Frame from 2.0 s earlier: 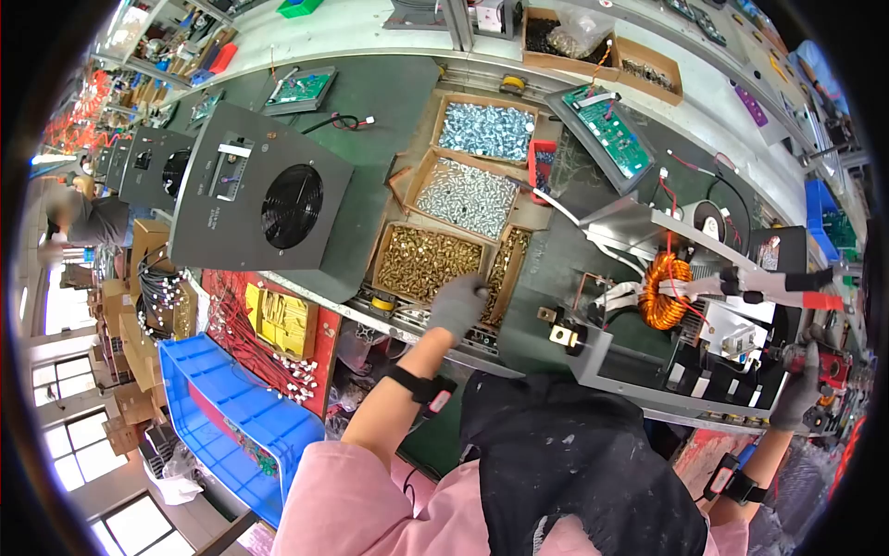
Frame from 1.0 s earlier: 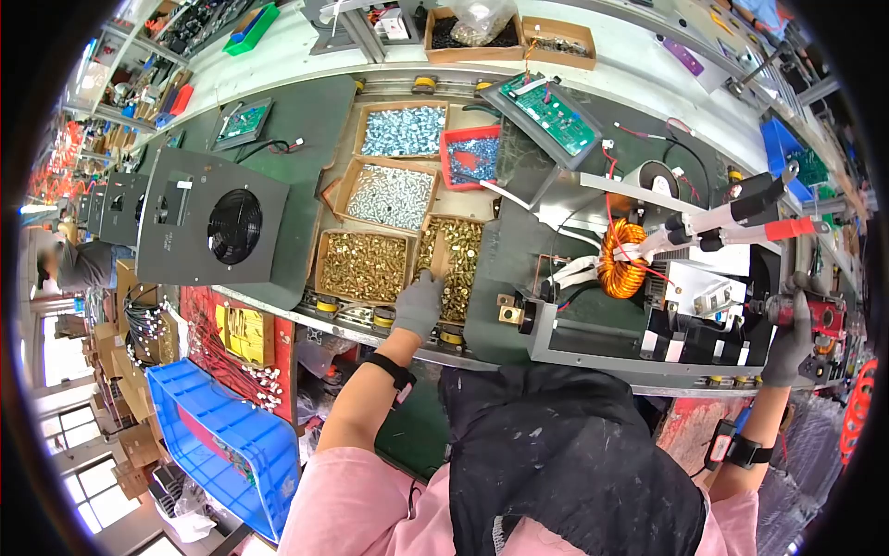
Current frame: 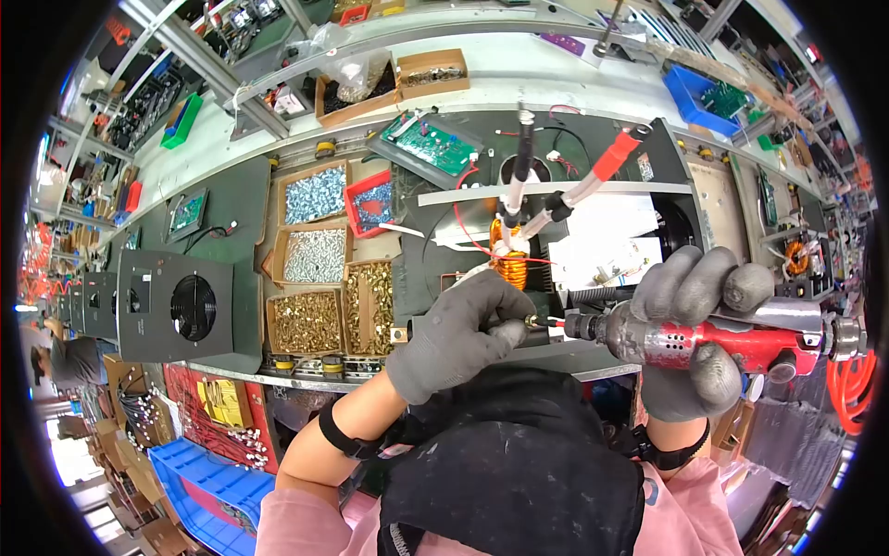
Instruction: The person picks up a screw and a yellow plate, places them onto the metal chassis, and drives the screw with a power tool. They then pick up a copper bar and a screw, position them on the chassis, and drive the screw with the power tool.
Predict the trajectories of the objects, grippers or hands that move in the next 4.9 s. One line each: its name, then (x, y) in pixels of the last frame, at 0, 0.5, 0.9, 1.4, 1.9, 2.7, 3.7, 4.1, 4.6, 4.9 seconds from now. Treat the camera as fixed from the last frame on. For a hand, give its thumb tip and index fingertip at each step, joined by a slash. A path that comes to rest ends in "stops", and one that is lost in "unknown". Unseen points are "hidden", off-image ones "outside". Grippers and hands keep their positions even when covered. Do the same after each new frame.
red pneumatic screwdriver: (708, 341) (766, 317) (783, 295) (795, 278) (782, 270) (751, 275) (722, 295) (719, 290) (717, 282) (720, 255)
red-sleeved white cable with lug: (614, 156) (614, 156) (614, 156) (614, 156) (614, 156) (611, 167) (608, 232) (609, 228) (613, 239) (612, 231)
brass screw: (533, 321) (589, 309) (624, 303) (653, 288) (688, 260) (654, 244) (633, 236) (636, 224) (638, 217) (639, 212)
left hand: (517, 332)/(523, 315) (565, 316)/(575, 299) (606, 308)/(613, 290) (642, 296)/(644, 279) (586, 216)/(557, 204) (592, 189)/(581, 175) (586, 236)/(580, 227) (589, 232)/(576, 224) (590, 247)/(582, 238) (588, 225)/(585, 219)
right hand: (703, 380)/(738, 288) (760, 352)/(784, 282) (795, 291)/(794, 243) (802, 290)/(804, 240) (793, 270)/(791, 232) (768, 275)/(771, 247) (727, 297)/(742, 270) (707, 296)/(735, 271) (694, 289)/(728, 263) (688, 259)/(720, 220)

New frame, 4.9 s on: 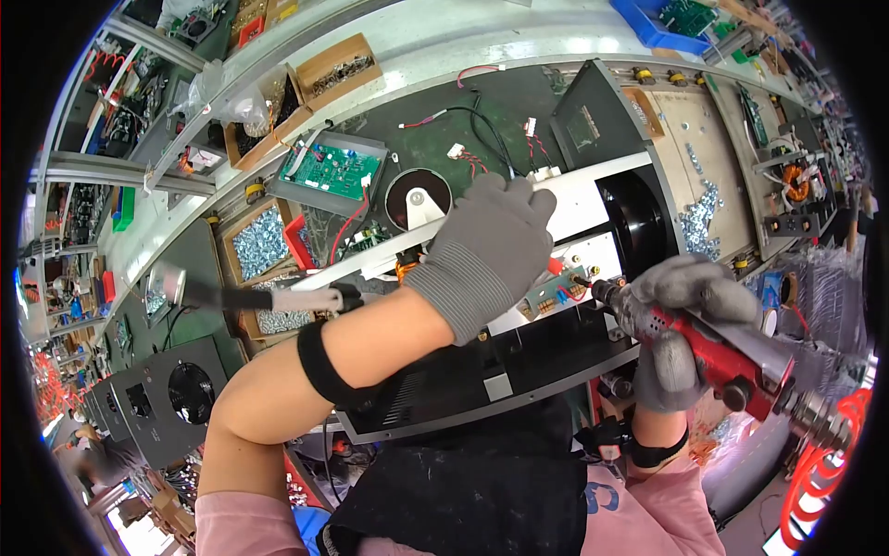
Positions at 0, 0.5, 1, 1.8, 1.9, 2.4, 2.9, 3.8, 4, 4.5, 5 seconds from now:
red pneumatic screwdriver: (702, 347) (680, 373) (698, 302) outside outside (821, 405) (829, 310) (812, 379) (808, 411) (780, 289) (769, 268)
red-sleeved white cable with lug: (554, 265) (553, 270) (554, 268) hidden hidden hidden (542, 243) stops
black-sleeved white cable with lug: (229, 297) (229, 297) (229, 297) (229, 297) (229, 297) (229, 297) (229, 297) (224, 324) (226, 244) (495, 262) (534, 276)
brass screw: (574, 279) (554, 292) hidden hidden hidden hidden hidden hidden hidden hidden hidden
brass screw: hidden hidden hidden hidden hidden (595, 292) (705, 253) (660, 303) (631, 331) (597, 240) (615, 234)
left hand: (525, 253)/(521, 243) (532, 279)/(514, 252) (533, 252)/(529, 228) (549, 300)/(565, 297) (557, 306)/(578, 305) (619, 241)/(622, 298) (552, 223)/(528, 153) (295, 349)/(271, 357) (275, 260)/(264, 279) (459, 262)/(481, 247) (505, 264)/(514, 254)
right hand: (651, 349)/(711, 282) (628, 362)/(683, 329) (628, 293)/(673, 222) unknown

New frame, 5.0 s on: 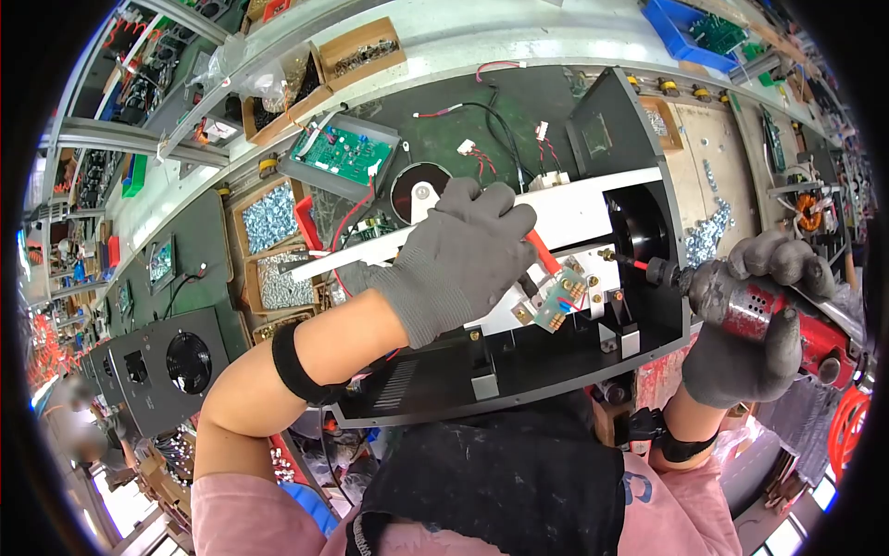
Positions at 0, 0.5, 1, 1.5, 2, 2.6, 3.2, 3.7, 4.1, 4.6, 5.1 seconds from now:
red pneumatic screwdriver: (761, 313) (687, 375) (679, 385) (656, 405) (622, 409) (638, 378) (613, 392) (629, 380) (653, 348) (656, 341) (662, 330)
black-sleeved white cable with lug: (526, 284) hidden hidden hidden hidden (520, 283) (522, 281) hidden hidden hidden (495, 263)
brass screw: (608, 256) (574, 291) (536, 326) hidden hidden hidden hidden hidden hidden hidden hidden
left hand: (500, 269)/(510, 259) (517, 319)/(523, 279) (539, 336)/(525, 285) (536, 327)/(525, 284) (533, 328)/(522, 284) (523, 264)/(524, 194) (521, 259)/(525, 222) (508, 285)/(518, 227) (515, 289)/(520, 228) (516, 280)/(524, 230) (295, 218)/(298, 217)
right hand: (785, 327)/(811, 258) (664, 387)/(706, 321) (656, 400)/(705, 330) (599, 403)/(665, 366) (543, 398)/(588, 348) (561, 363)/(600, 324) (549, 372)/(577, 343) (598, 393)/(647, 316) (614, 347)/(664, 281) (616, 332)/(651, 286) (646, 335)/(670, 273)

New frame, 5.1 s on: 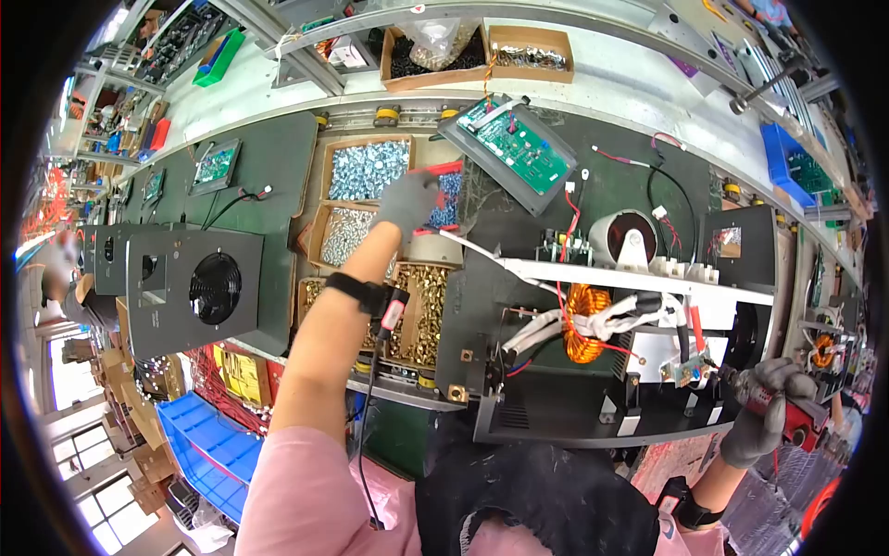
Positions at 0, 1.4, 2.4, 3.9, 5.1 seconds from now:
red pneumatic screwdriver: (778, 409) outside (168, 477) outside (833, 419)
left hand: (438, 188)/(435, 187) (388, 460)/(406, 460) (245, 384)/(254, 376) (189, 376)/(191, 373) (736, 350)/(735, 326)
right hand: (772, 410)/(789, 376) outside (161, 491)/(148, 467) outside (830, 416)/(843, 392)

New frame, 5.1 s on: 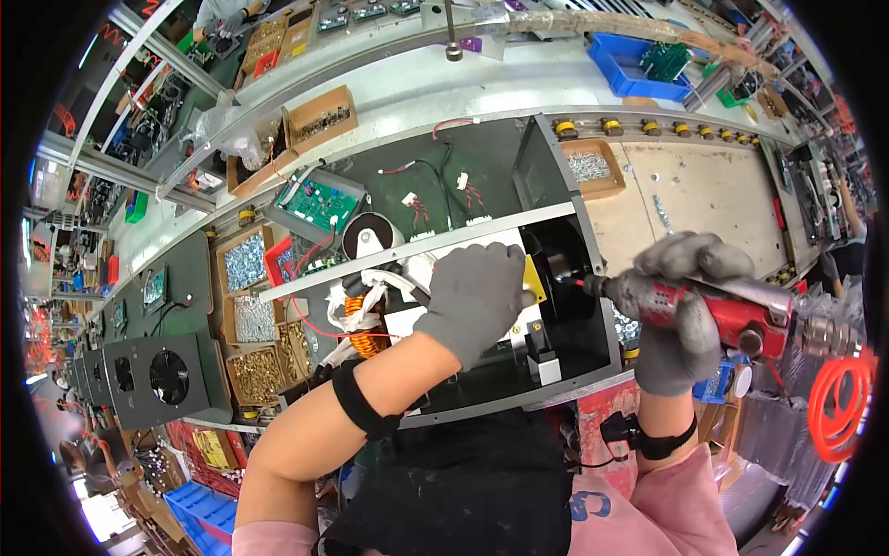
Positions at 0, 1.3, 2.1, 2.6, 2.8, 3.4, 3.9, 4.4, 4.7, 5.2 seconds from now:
red pneumatic screwdriver: (708, 311) (639, 245) (648, 333) (645, 328) (643, 326) (613, 306) (642, 317) (672, 275) (628, 226) (596, 187)
yellow rectangular plate: (533, 279) (516, 267) (511, 273) stops
left hand: (522, 290)/(506, 265) (500, 288)/(491, 262) (494, 248)/(506, 252) (502, 244)/(511, 263) (498, 245)/(514, 282) (473, 300)/(479, 313) (472, 301)/(472, 301) (486, 267)/(492, 273) (480, 246)/(488, 254) (480, 207)/(492, 212)
right hand: (689, 311)/(712, 254) (585, 243)/(606, 177) (641, 351)/(691, 258) (653, 345)/(679, 237) (666, 352)/(683, 244) (580, 305)/(606, 252) (645, 318)/(669, 253) (659, 264)/(678, 208) (577, 217)/(596, 175) (545, 183)/(563, 154)

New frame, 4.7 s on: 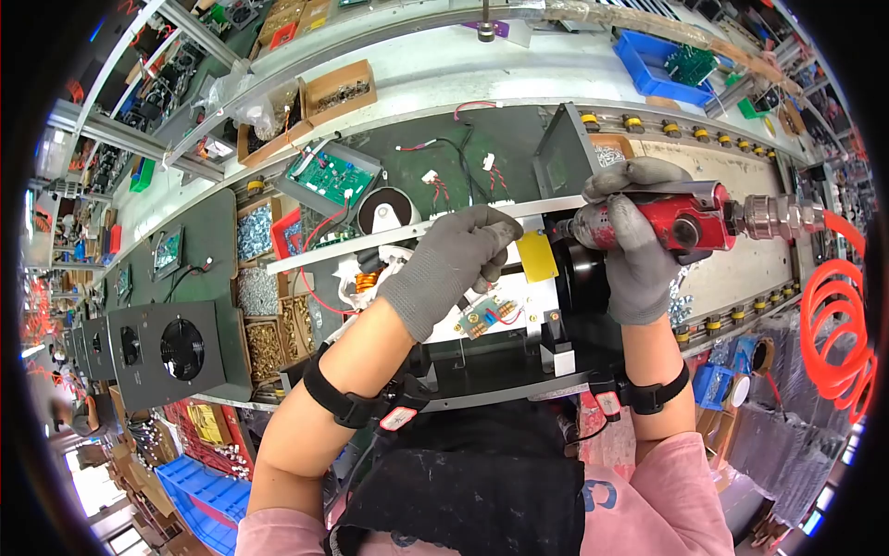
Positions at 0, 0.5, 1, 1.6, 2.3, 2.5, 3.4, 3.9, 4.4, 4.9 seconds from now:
red pneumatic screwdriver: (664, 222) (636, 180) (608, 143) (605, 161) (689, 210) (763, 231) (746, 213) (784, 348) (733, 286) (775, 348)
yellow rectangular plate: (536, 256) (536, 256) (536, 256) (536, 256) (544, 256) (531, 266) (362, 111) (362, 111) (372, 111) (338, 90)
left hand: (508, 229)/(513, 238) (515, 188)/(524, 195) (619, 193)/(558, 137) (546, 212)/(517, 206) (540, 282)/(514, 243) (514, 241)/(489, 232) (278, 130)/(277, 143) (347, 110)/(352, 105) (367, 116)/(364, 104) (324, 126)/(311, 128)
right hand: (614, 208)/(636, 168) (585, 170)/(605, 144) (530, 177)/(550, 143) (542, 183)/(559, 137) (619, 200)/(641, 152) (766, 229)/(775, 158) (742, 197)/(767, 159) (800, 337)/(803, 309) (785, 304)/(802, 277) (784, 331)/(799, 290)

